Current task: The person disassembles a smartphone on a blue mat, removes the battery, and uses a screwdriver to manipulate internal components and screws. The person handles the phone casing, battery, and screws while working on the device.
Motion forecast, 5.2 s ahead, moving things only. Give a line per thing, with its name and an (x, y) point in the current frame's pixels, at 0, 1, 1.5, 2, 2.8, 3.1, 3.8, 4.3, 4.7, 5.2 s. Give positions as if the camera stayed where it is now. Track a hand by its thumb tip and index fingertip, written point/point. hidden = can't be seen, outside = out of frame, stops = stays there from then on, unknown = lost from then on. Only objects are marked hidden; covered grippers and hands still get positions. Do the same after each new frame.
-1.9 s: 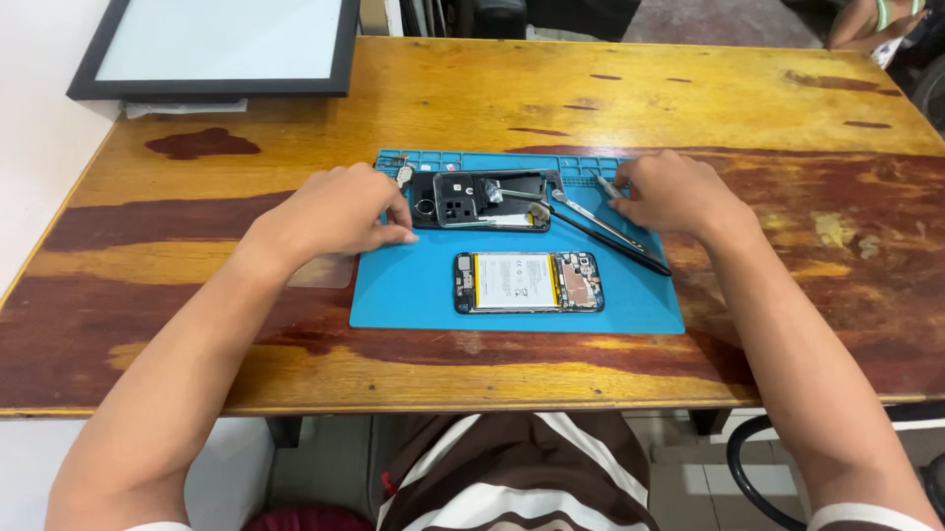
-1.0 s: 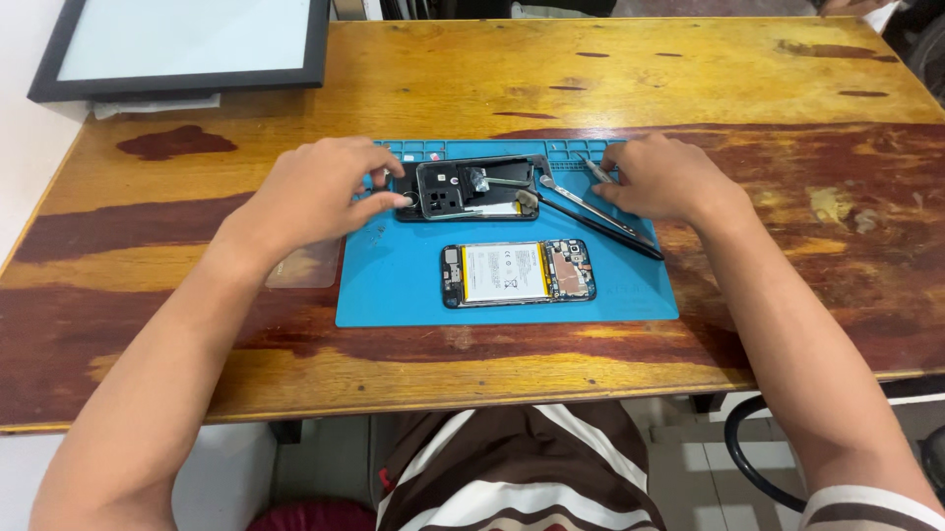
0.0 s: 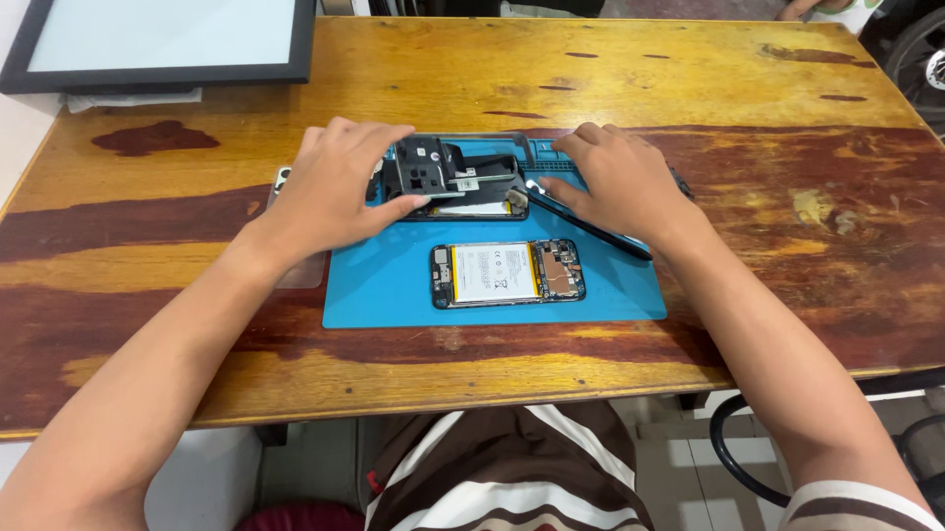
phone midframe with black motherboard cover: (425, 167) (492, 237) (511, 172) (534, 203) (546, 264) stops
left hand: (420, 204)/(408, 129) (451, 260)/(486, 169) (463, 233)/(453, 186) (452, 262)/(443, 243) (446, 277)/(447, 260) (434, 309)/(443, 239) (435, 315)/(445, 241) (476, 311)/(498, 241) (471, 314)/(498, 240) (472, 307)/(511, 249)
right hand: (545, 184)/(560, 145) (519, 243)/(477, 189) (544, 171)/(553, 168) (546, 230)/(519, 176) (565, 316)/(525, 226) (567, 317)/(529, 227) (576, 313)/(536, 231) (575, 312)/(538, 229) (579, 309)/(533, 230) (579, 302)/(531, 214)

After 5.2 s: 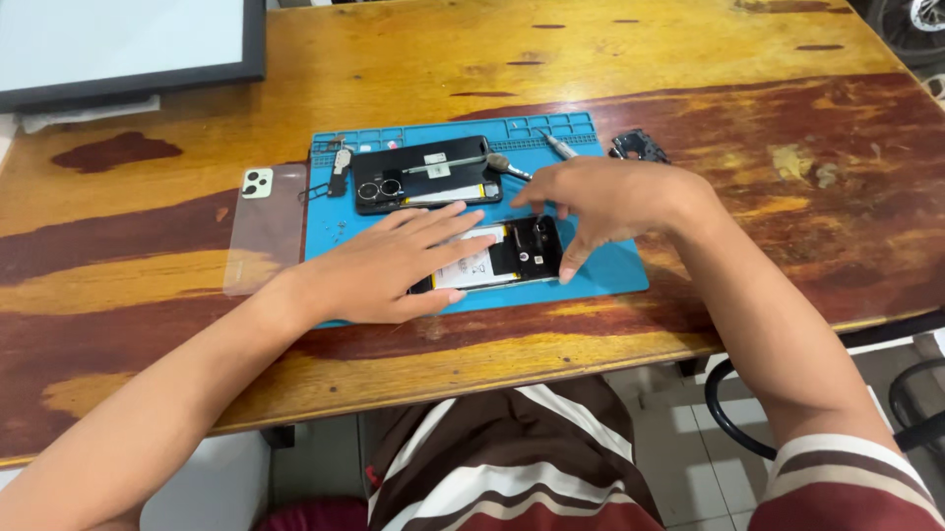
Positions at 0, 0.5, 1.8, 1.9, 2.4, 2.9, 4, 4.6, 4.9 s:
opened smartphone with exposed white battery: (489, 257) (484, 258) (472, 263) (469, 263) (466, 264) (467, 262) (473, 262) stops
phone midframe with black motherboard cover: (533, 248) (527, 253) (512, 257) (512, 258) (509, 256) (509, 253) (517, 255) stops
left hand: (456, 298)/(491, 237) (461, 296)/(484, 237) (454, 302)/(487, 238) (426, 299)/(458, 230) (419, 315)/(438, 236) (445, 310)/(439, 237) (456, 307)/(440, 234) (409, 321)/(406, 238) (403, 233)/(381, 188)
right hand: (563, 286)/(511, 201) (566, 288)/(549, 218) (527, 299)/(557, 240) (532, 298)/(559, 246) (529, 296)/(557, 241) (507, 302)/(567, 233) (553, 291)/(539, 223) (554, 296)/(543, 221) (552, 300)/(539, 218)

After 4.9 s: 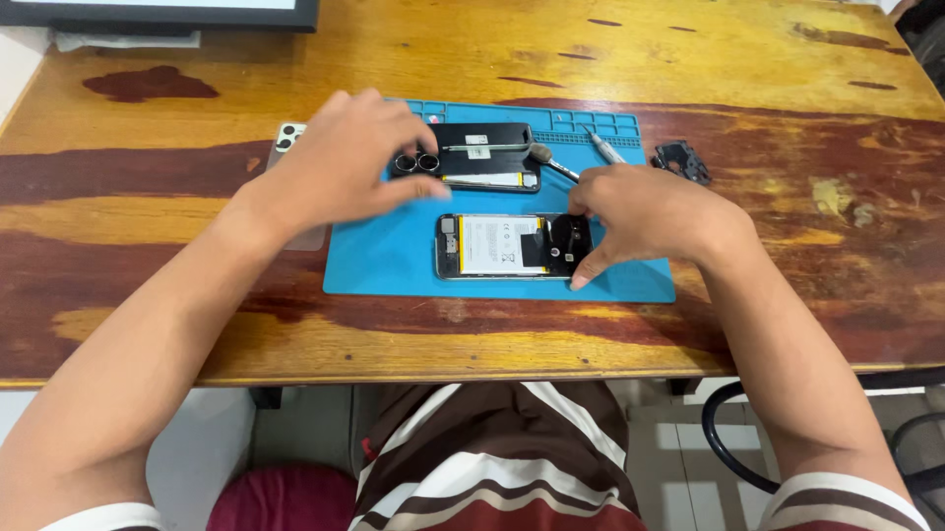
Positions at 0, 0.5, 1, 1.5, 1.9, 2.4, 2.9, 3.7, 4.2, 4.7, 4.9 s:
thin L-shaped phone frame strip: (489, 146) (491, 145) (481, 146) (498, 177) (500, 169) (496, 154) (472, 154) (488, 205) (480, 196) stops
left hand: (443, 205)/(426, 157) (458, 155)/(450, 152) (432, 138)/(417, 133) (465, 174)/(455, 176) (444, 125)/(467, 165) (485, 181)/(505, 165) (476, 160)/(472, 168) (478, 232)/(468, 217) (465, 194)/(458, 186) (426, 245)/(448, 204) (425, 251)/(445, 202)
right hand: (584, 291)/(578, 207) (578, 291)/(578, 210) (529, 237)/(559, 134) (521, 189)/(530, 178) (525, 183)/(538, 178) (516, 187)/(525, 180) (481, 253)/(501, 161) (506, 219)/(502, 162) (505, 202)/(513, 190) (514, 207)/(517, 195) (517, 206)/(516, 194)

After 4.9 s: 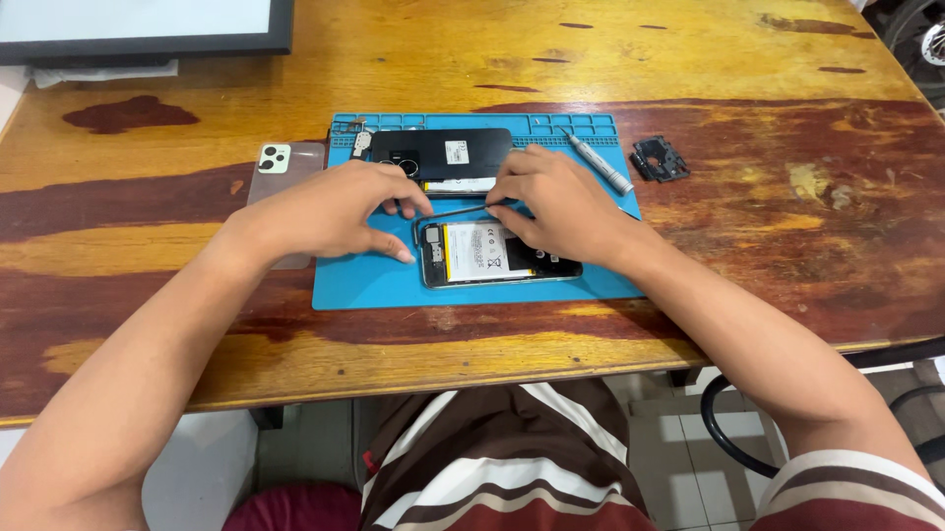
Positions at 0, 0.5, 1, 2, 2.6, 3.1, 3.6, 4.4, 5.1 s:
opened smartphone with exposed white battery: (499, 251) (499, 251) (499, 251) (499, 251) (499, 250) (500, 249) (484, 217) (493, 235) (477, 234)
phone midframe with black motherboard cover: (545, 261) (545, 261) (545, 261) (545, 261) (545, 252) (546, 244) (530, 207) (529, 237) (515, 233)
thin L-shaped phone frame strip: (453, 211) (456, 215) (457, 216) (467, 219) (478, 220) (493, 219) (485, 186) (472, 224) (462, 212)
left hand: (408, 264)/(426, 215) (410, 260)/(428, 216) (418, 263)/(426, 216) (428, 243)/(432, 220) (473, 284)/(468, 210) (484, 296)/(488, 224) (467, 265)/(472, 182) (487, 230)/(489, 212) (418, 230)/(428, 213)
right hand: (496, 216)/(495, 204) (497, 219)/(495, 207) (495, 221)/(496, 210) (515, 205)/(498, 199) (544, 225)/(529, 217) (552, 288)/(533, 214) (524, 248)/(516, 175) (515, 231)/(521, 210) (505, 217)/(522, 209)

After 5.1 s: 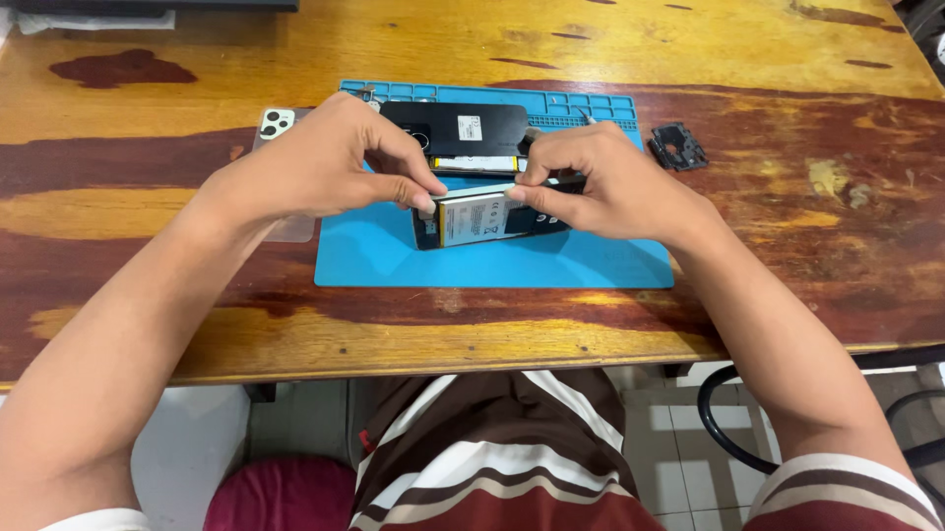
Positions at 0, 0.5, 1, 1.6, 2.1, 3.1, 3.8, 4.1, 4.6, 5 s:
opened smartphone with exposed white battery: (495, 215) (493, 212) (500, 210) (497, 214) (494, 211) (492, 234) (499, 234) (498, 234) (507, 234) (508, 236)
phone midframe with black motherboard cover: (540, 217) (538, 216) (546, 218) (544, 219) (546, 212) (537, 231) (539, 232) (544, 233) (553, 233) (555, 232)
thin L-shaped phone frame strip: (472, 192) (470, 187) (476, 176) (472, 180) (475, 175) (472, 202) (484, 203) (485, 202) (505, 204) (491, 203)
left hand: (425, 208)/(437, 191) (407, 215)/(441, 189) (419, 204)/(443, 179) (422, 203)/(425, 187) (428, 271)/(430, 175) (425, 279)/(435, 196) (467, 281)/(464, 201) (469, 286)/(469, 191) (491, 283)/(492, 200) (493, 281)/(488, 195)
right hand: (517, 199)/(535, 191) (515, 197)/(533, 190) (510, 187)/(529, 183) (515, 186)/(534, 187) (524, 274)/(528, 179) (523, 278)/(518, 201) (522, 283)/(512, 197) (538, 289)/(529, 196) (559, 278)/(546, 205) (553, 282)/(511, 204)

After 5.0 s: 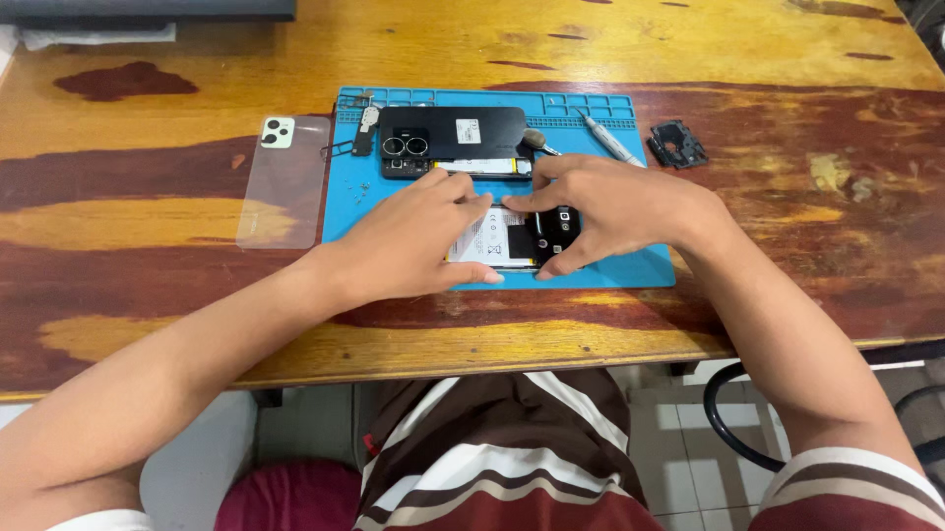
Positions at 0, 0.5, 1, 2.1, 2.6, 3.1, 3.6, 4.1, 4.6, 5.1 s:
thin L-shaped phone frame strip: (488, 206) (469, 205) (467, 205) (468, 206) (478, 207) stops
silver precision screwdriver: (610, 142) (610, 142) (610, 142) (610, 142) (610, 142) (610, 142) (610, 142) (600, 138) (595, 129) (596, 128)
left hand: (491, 283)/(484, 198) (424, 279)/(435, 202) (412, 253)/(433, 204) (413, 236)/(432, 198) (356, 161)/(359, 146) (330, 148)/(320, 130) (341, 183)/(353, 169) (335, 175)/(341, 178) (343, 177)/(348, 170) (348, 183)/(354, 177)
right hand: (551, 282)/(508, 206) (542, 281)/(502, 204) (538, 284)/(500, 207) (538, 282)/(502, 210) (542, 204)/(544, 152) (617, 100)/(618, 93) (607, 153)/(619, 141) (608, 157)/(616, 139) (608, 146)/(612, 128) (608, 147)/(608, 128)

